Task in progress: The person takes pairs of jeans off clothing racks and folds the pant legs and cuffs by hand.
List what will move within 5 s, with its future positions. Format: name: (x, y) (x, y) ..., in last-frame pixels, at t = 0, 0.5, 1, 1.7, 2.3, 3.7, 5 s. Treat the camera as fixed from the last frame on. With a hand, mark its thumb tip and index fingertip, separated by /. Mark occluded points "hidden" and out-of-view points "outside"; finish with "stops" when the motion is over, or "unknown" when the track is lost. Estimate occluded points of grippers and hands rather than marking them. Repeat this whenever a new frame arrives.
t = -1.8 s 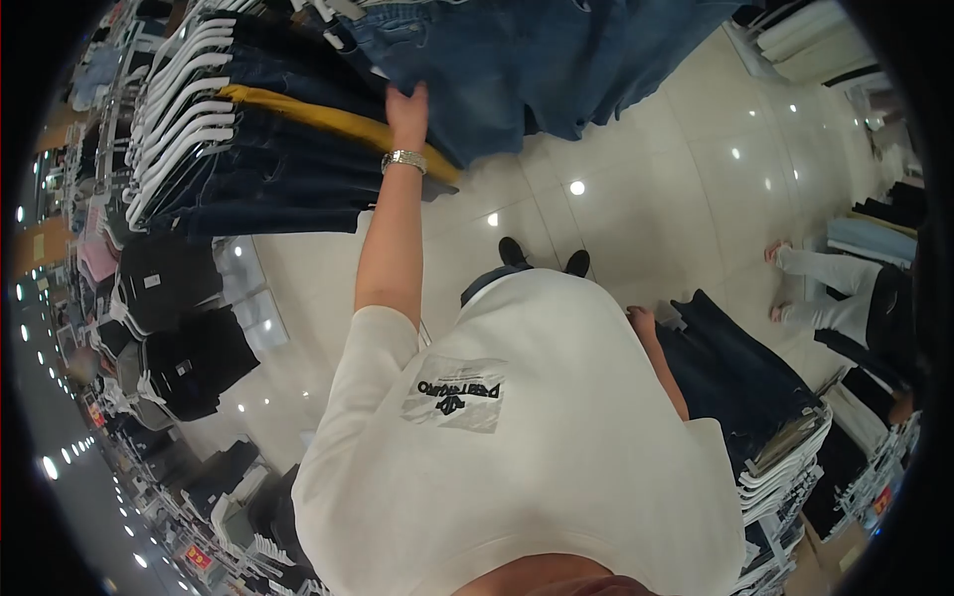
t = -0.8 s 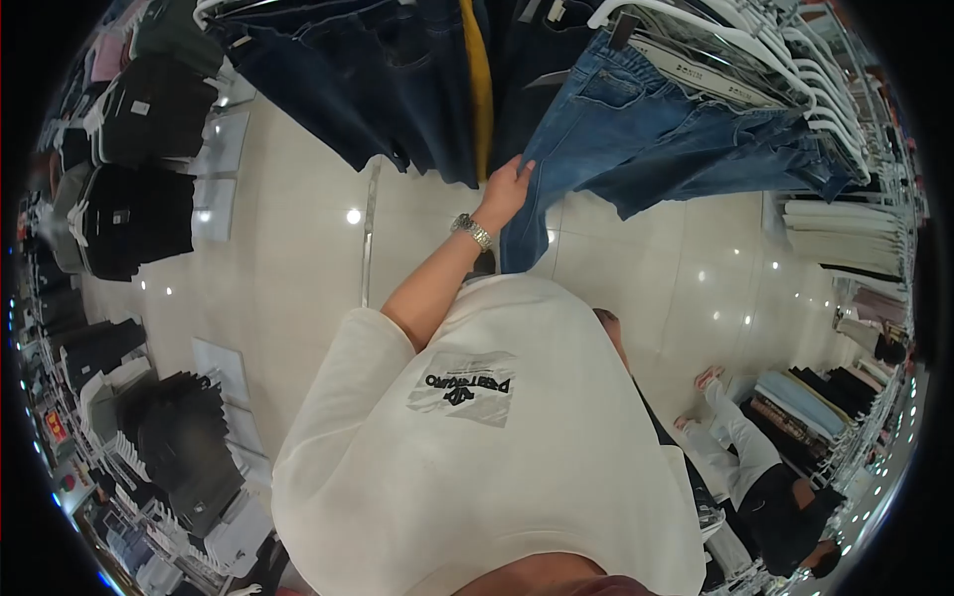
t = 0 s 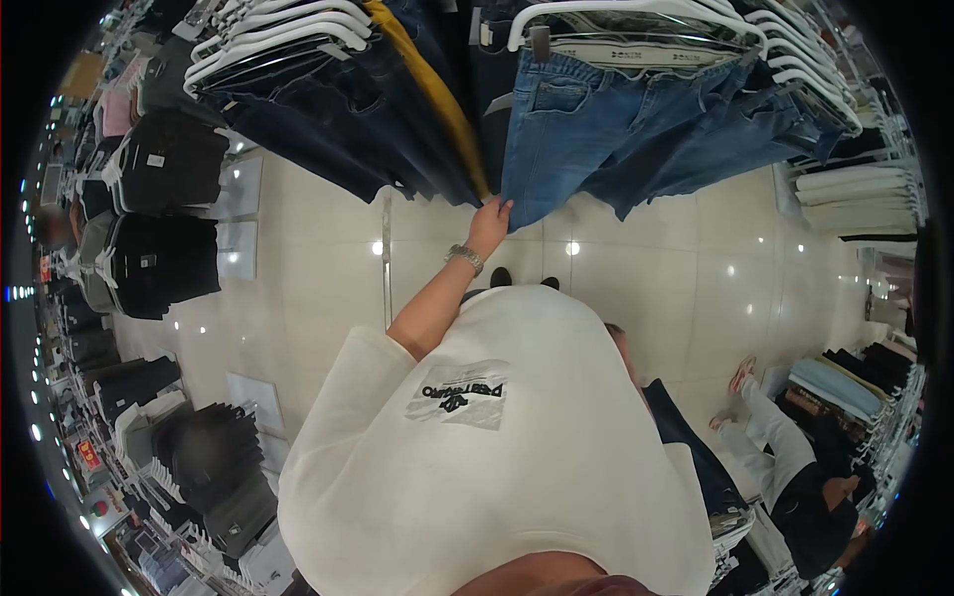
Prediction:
light blue jeans: (574, 142) (564, 141) (558, 156) (579, 171) (596, 215) (503, 231) (490, 243)
left hand: (511, 203)/(504, 202) (510, 213)/(506, 211) (517, 246)/(511, 247) (511, 267)/(510, 264) (512, 234)/(516, 233) (429, 218)/(438, 222) (420, 305)/(430, 310)
right hand: (602, 328)/(601, 321) (604, 325)/(601, 321) (587, 328)/(583, 325) (526, 230)/(534, 233) (569, 291)/(571, 276) (513, 316)/(513, 307) (439, 335)/(455, 326)

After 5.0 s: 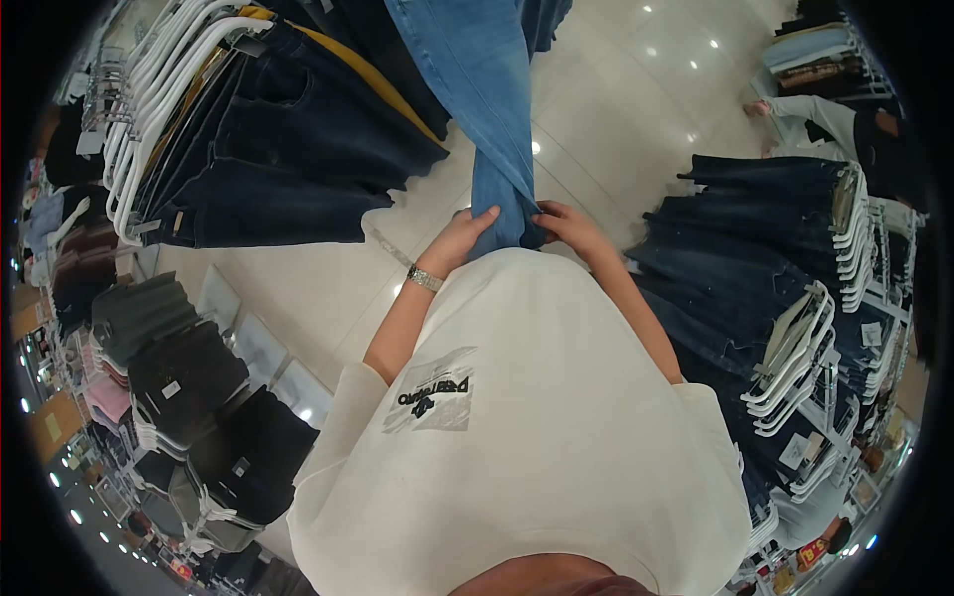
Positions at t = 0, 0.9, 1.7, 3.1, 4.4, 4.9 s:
light blue jeans: (495, 112) (500, 131) (494, 127) (495, 134) (498, 128) (500, 128)
left hand: (494, 209)/(503, 213) (466, 186)/(478, 186) (457, 176)/(468, 179) (486, 212)/(495, 216) (478, 196)/(492, 198) (478, 193)/(491, 197)
right hand: (534, 217)/(534, 208) (579, 185)/(566, 186) (576, 170)/(559, 176) (561, 185)/(544, 185) (557, 184)/(541, 188) (565, 182)/(548, 186)

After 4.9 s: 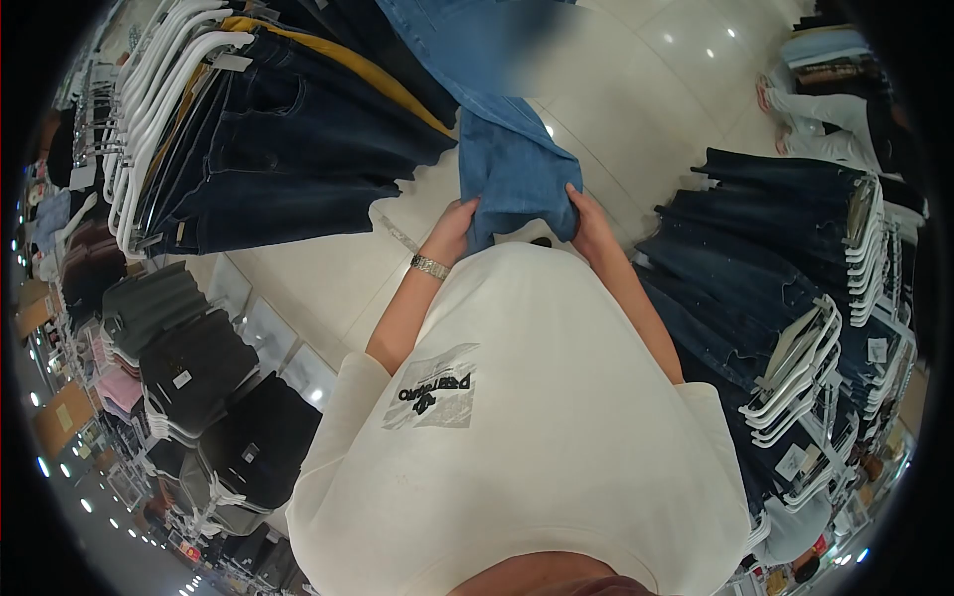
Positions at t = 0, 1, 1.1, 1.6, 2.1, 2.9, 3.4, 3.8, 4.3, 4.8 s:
light blue jeans: (504, 127) (500, 129) (499, 129) (496, 134) (495, 137) (510, 134) (488, 140) (494, 139) (481, 140) (486, 140)
left hand: (481, 195)/(494, 198) (475, 197)/(491, 199) (476, 197)/(491, 199) (467, 195)/(477, 198) (459, 188)/(470, 190) (482, 206)/(494, 210) (475, 192)/(497, 196) (480, 202)/(492, 197) (465, 193)/(484, 190) (458, 194)/(477, 194)
right hand: (570, 184)/(553, 188) (562, 192)/(546, 194) (563, 191)/(548, 193) (564, 189)/(552, 193) (569, 179)/(551, 181) (602, 168)/(573, 159) (528, 217)/(523, 214) (577, 188)/(559, 185) (565, 188)/(543, 186) (573, 187)/(554, 190)

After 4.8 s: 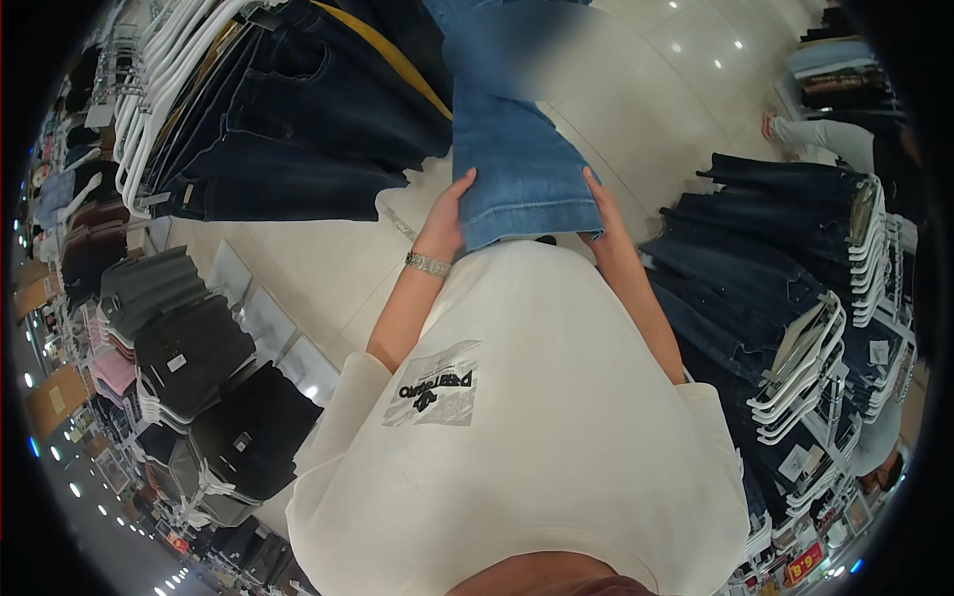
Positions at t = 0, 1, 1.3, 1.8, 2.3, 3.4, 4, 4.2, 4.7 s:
left hand: (475, 169)/(493, 172) (484, 174)/(492, 178) (488, 172)/(496, 177) (499, 181)/(506, 179) (493, 185)/(498, 187) (499, 187)/(504, 193) (493, 188)/(497, 195) stops
right hand: (588, 169)/(568, 173) (594, 164)/(574, 166) (594, 166)/(574, 166) (560, 191)/(548, 197) (561, 196)/(554, 193) (563, 188)/(556, 186) (568, 186)/(561, 186) (571, 187)/(562, 185) (575, 190)/(567, 190)

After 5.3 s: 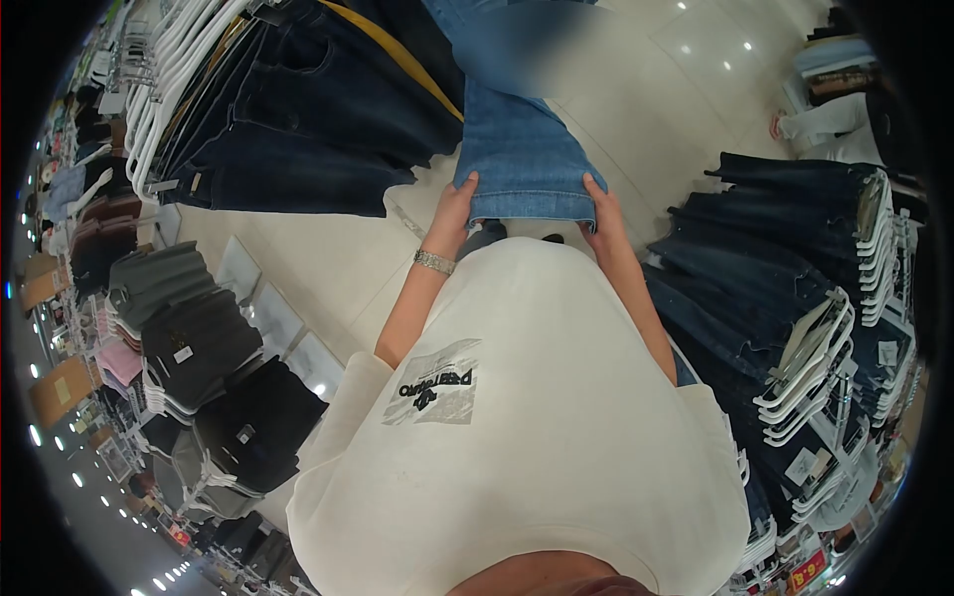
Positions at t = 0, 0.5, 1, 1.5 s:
left hand: (477, 172)/(486, 180) (470, 160)/(475, 160) (458, 151)/(466, 150) (449, 164)/(448, 152)
right hand: (587, 173)/(579, 172) (599, 162)/(585, 164) (608, 155)/(586, 156) (598, 162)/(583, 164)

